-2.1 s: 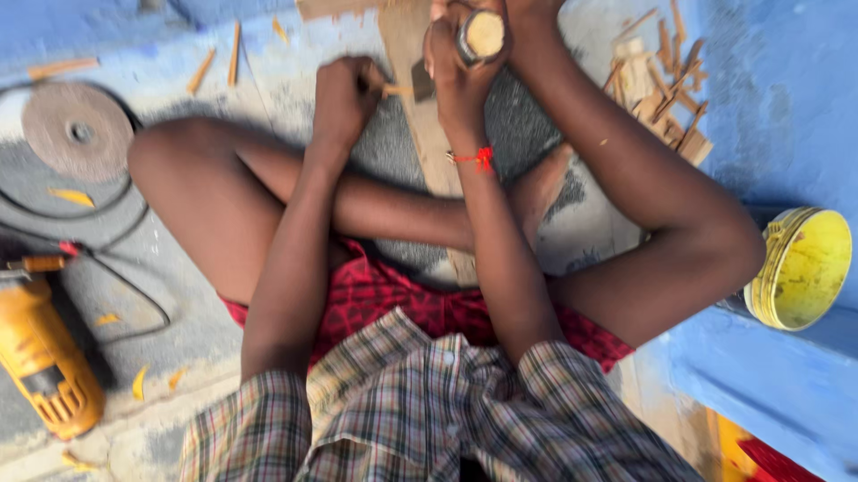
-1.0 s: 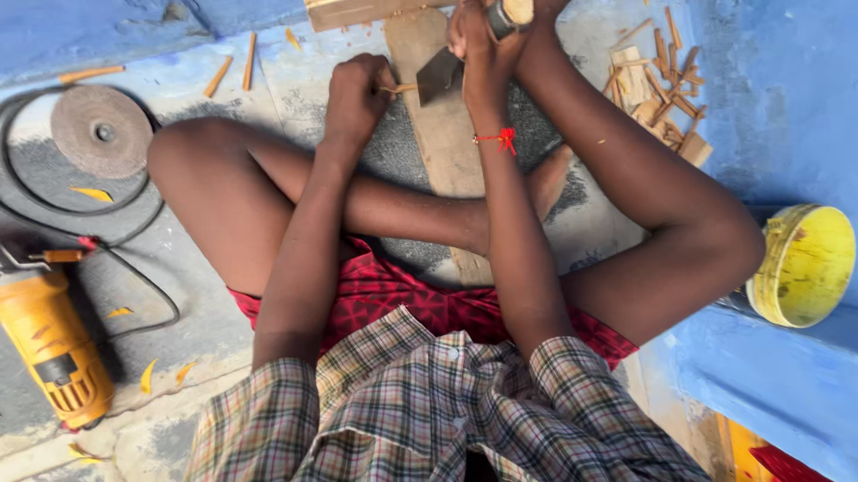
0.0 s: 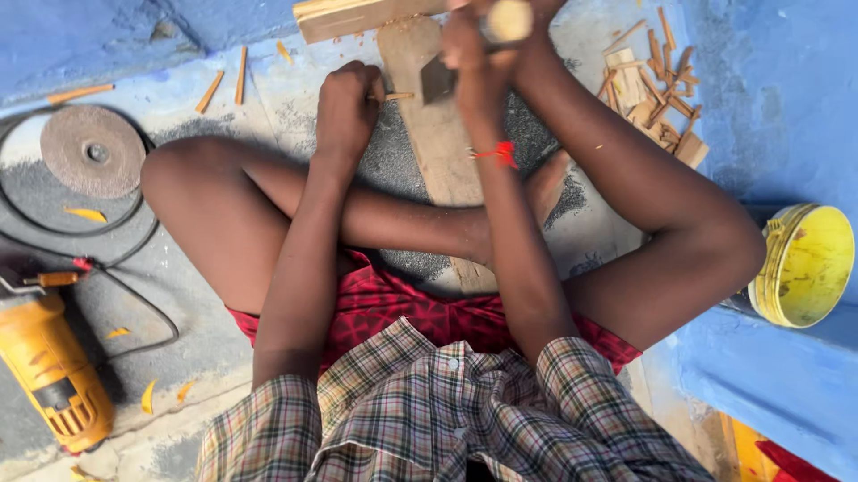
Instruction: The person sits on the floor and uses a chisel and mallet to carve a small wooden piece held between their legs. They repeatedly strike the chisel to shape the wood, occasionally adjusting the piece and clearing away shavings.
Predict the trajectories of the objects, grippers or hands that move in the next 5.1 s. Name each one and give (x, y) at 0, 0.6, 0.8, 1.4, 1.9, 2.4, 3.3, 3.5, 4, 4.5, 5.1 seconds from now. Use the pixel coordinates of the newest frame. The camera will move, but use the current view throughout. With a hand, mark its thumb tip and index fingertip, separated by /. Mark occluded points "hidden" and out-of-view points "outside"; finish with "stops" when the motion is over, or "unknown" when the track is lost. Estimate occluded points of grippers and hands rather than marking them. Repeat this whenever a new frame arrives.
wide-bladed chisel: (463, 56) (468, 70) (487, 87) (499, 98) (480, 123) (476, 190) (442, 127) (418, 113) (406, 81) (410, 85) (410, 87)
small wooden peg: (394, 96) (393, 109) (398, 93) (395, 97) (385, 78) (379, 64) (396, 58) (383, 42) stops
left hand: (367, 99)/(374, 96) (378, 103)/(380, 95) (380, 98)/(381, 87) (385, 100)/(374, 96) (384, 86)/(372, 79) (401, 99)/(377, 66) (413, 134)/(396, 72) (419, 134)/(414, 80) (409, 123)/(403, 75) (398, 104)/(403, 67) (398, 111)/(399, 69)
right hand: (469, 18)/(471, 29) (476, 30)/(488, 38) (521, 55)/(537, 39) (521, 64)/(583, 12) (483, 123)/(495, 104) (474, 228)/(485, 186) (441, 155)/(441, 120) (425, 144)/(428, 115) (415, 116)/(420, 95) (415, 124)/(420, 101) (415, 125)/(416, 113)

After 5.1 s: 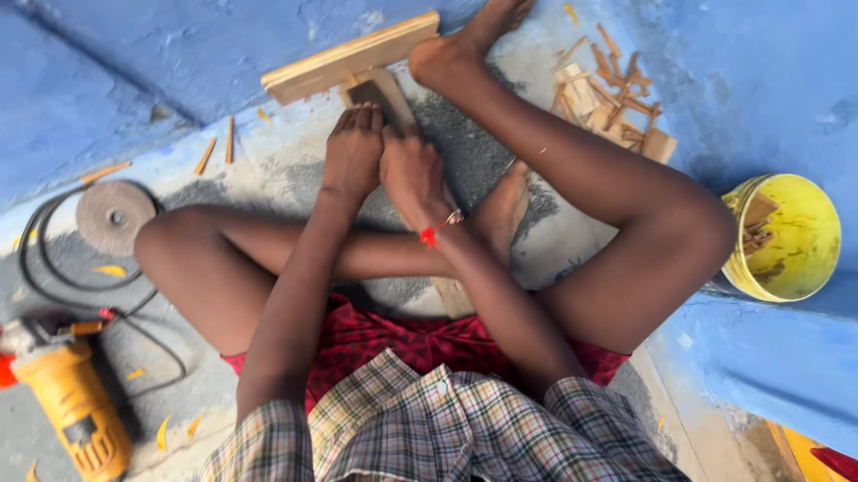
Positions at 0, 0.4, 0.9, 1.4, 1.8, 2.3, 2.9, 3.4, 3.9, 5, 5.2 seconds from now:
wide-bladed chisel: (381, 122) (383, 115) (424, 92) (414, 131) (423, 123) (409, 142) (389, 162) (387, 163) (387, 164) (410, 130) (409, 150)
small wooden peg: (354, 80) (354, 80) (354, 80) (366, 96) (350, 99) (354, 116) (343, 121) (345, 119) (342, 125) (348, 120) (339, 109)
left hand: (377, 145)/(373, 109) (375, 142)/(378, 104) (366, 139)/(347, 103) (384, 112)/(352, 89) (357, 121)/(344, 115) (342, 125)/(334, 119) (337, 122)/(328, 118) (340, 116)/(339, 110) (343, 123)/(341, 123) (343, 124)/(341, 120) (337, 123)/(346, 116)
right hand: (389, 154)/(390, 143) (386, 156)/(388, 131) (426, 123)/(432, 95) (401, 160)/(413, 159) (410, 155)/(422, 158) (403, 160)/(414, 154) (386, 184)/(396, 175) (380, 188)/(392, 185) (385, 183)/(393, 178) (402, 168)/(410, 165) (410, 177)/(417, 152)

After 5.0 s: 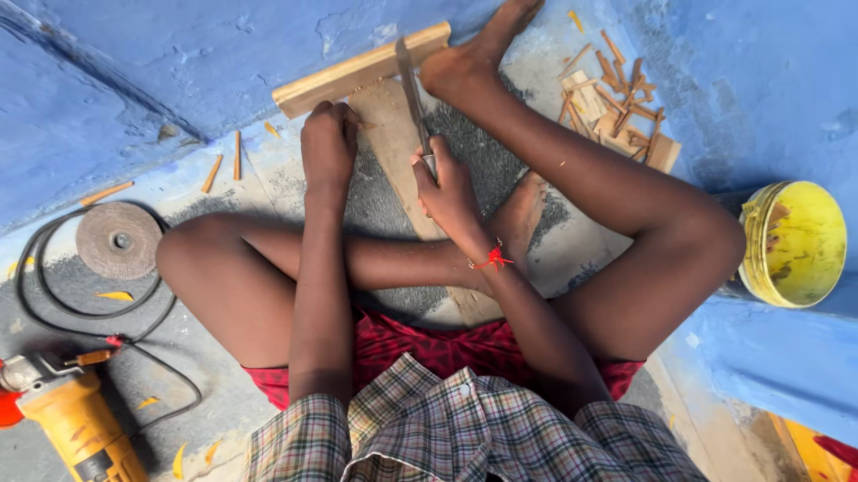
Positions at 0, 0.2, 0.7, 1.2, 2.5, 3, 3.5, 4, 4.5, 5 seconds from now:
wide-bladed chisel: (421, 130) (421, 150) (434, 160) (447, 139) (469, 144) (467, 146) (469, 144) (467, 146) (467, 145) (459, 150)
small wooden peg: (359, 123) (351, 114) (367, 135) (389, 134) (411, 156) stops
left hand: (352, 128)/(351, 124) (347, 128)/(356, 120) (364, 144)/(368, 108) (389, 141)/(398, 126) (409, 161)/(412, 153) (412, 161)/(416, 150) (407, 163)/(414, 147) (410, 164)/(415, 149) (407, 161)/(412, 149) (403, 158)/(404, 151)
right hand: (415, 167)/(422, 165) (423, 176)/(429, 152) (438, 166)/(455, 143) (448, 123)/(458, 91) (471, 112)/(496, 85) (466, 114)/(488, 88) (468, 113)/(491, 90) (468, 116)/(492, 96) (471, 111)/(495, 96) (460, 117)/(483, 101)

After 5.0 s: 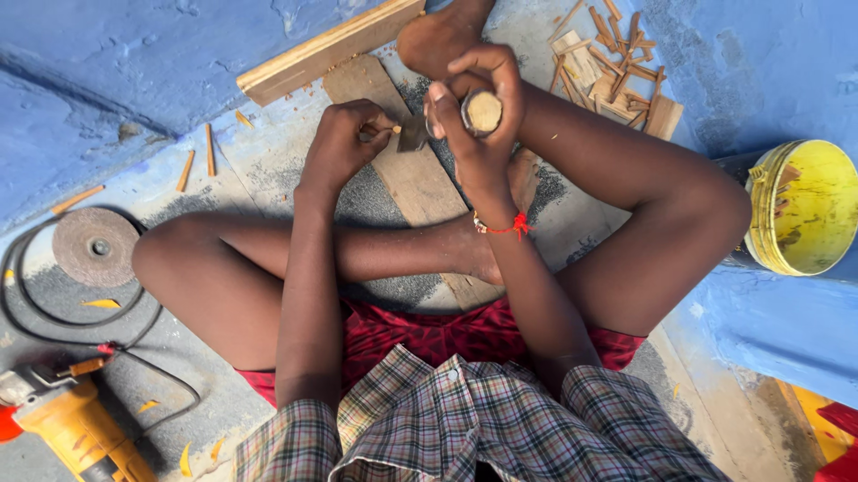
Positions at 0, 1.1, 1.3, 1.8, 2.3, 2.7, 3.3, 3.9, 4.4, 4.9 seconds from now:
wide-bladed chisel: (437, 125) (438, 118) (436, 115) (446, 140) (433, 185) (416, 145) (377, 129) (366, 90) (397, 112) (404, 131)
small wooden peg: (395, 131) (379, 120) (363, 132) (345, 80) (342, 65) (343, 63) (343, 63) (343, 63) (340, 72) (337, 82)
left hand: (387, 135)/(387, 126) (370, 126)/(366, 113) (350, 138)/(340, 131) (346, 99)/(329, 91) (353, 88)/(321, 81) (349, 95)/(317, 82) (394, 151)/(356, 89) (368, 97)/(349, 54) (387, 152)/(356, 88) (365, 136)/(340, 98)
right hand: (435, 87)/(459, 67) (437, 79)/(462, 59) (426, 85)/(451, 54) (451, 153)/(463, 121) (437, 223)/(430, 176) (417, 182)/(419, 133) (388, 145)/(383, 129) (383, 115)/(380, 111) (398, 130)/(397, 109) (405, 159)/(406, 125)

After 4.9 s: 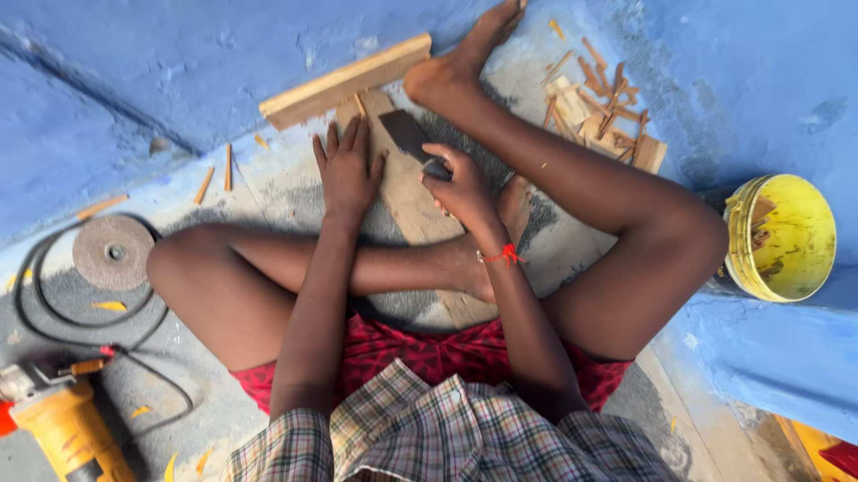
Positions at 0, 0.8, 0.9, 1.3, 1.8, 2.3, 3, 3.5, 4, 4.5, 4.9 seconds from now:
wide-bladed chisel: (421, 153) (416, 154) (416, 153) (408, 160) (384, 145) (396, 135) (509, 93) (574, 111) (483, 247) (518, 243) (496, 211)
small wooden peg: (361, 106) (356, 105) (356, 104) (364, 101) (364, 101) (342, 108) (309, 120) (306, 125) stops
round grey grinding disc: (114, 252) (114, 252) (114, 252) (114, 252) (114, 252) (114, 252) (114, 252) (114, 252) (145, 252) (97, 202) (390, 141)
left hand: (383, 156)/(362, 120) (386, 154)/(363, 107) (385, 153)/(363, 107) (385, 161)/(352, 106) (381, 153)/(374, 115) (377, 136)/(361, 96) (301, 133)/(295, 114) (316, 152)/(267, 124) (157, 263)/(96, 266) (95, 211)/(87, 220) (363, 136)/(360, 147)
right hand: (421, 178)/(423, 148) (417, 178)/(417, 149) (418, 177)/(417, 147) (413, 182)/(411, 156) (388, 170)/(391, 146) (402, 153)/(400, 130) (504, 119)/(515, 85) (514, 160)/(575, 106) (477, 282)/(480, 270) (499, 267)/(508, 264) (490, 230)/(495, 190)

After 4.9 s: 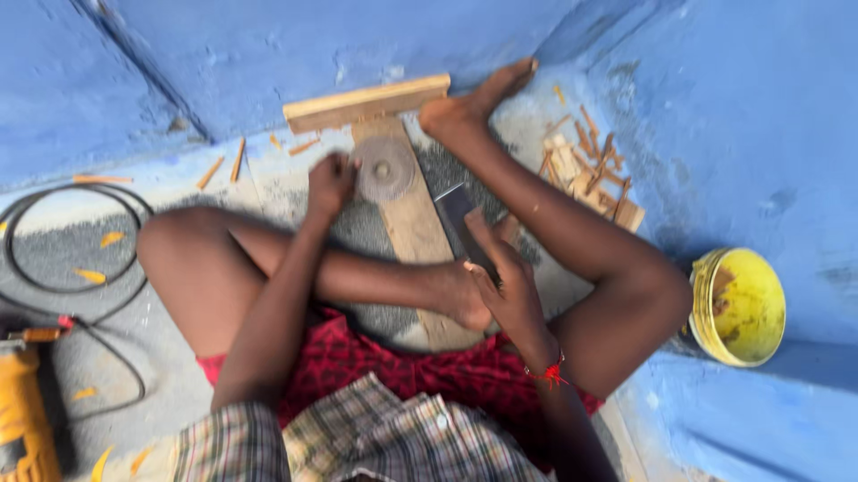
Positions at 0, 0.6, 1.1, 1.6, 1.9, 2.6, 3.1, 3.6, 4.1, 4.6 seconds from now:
wide-bladed chisel: (476, 248) (424, 189) (414, 195) (427, 183) (421, 191) (428, 184) (430, 182) (428, 191) stops
round grey grinding disc: (382, 169) (364, 161) (365, 154) (370, 169) (368, 156) (376, 153) (375, 154) (373, 162) stops
left hand: (357, 159)/(352, 169) (362, 159)/(352, 153) (361, 155)/(349, 148) (362, 166)/(347, 155) (358, 153)/(345, 149) (362, 153)/(347, 143) (358, 152)/(344, 145) (361, 159)/(346, 150) stops
right hand: (467, 265)/(477, 227) (426, 208)/(413, 176) (418, 215)/(403, 182) (422, 204)/(409, 172) (421, 213)/(408, 183) (434, 209)/(419, 176) (431, 205)/(419, 174) (427, 210)/(412, 176) stops

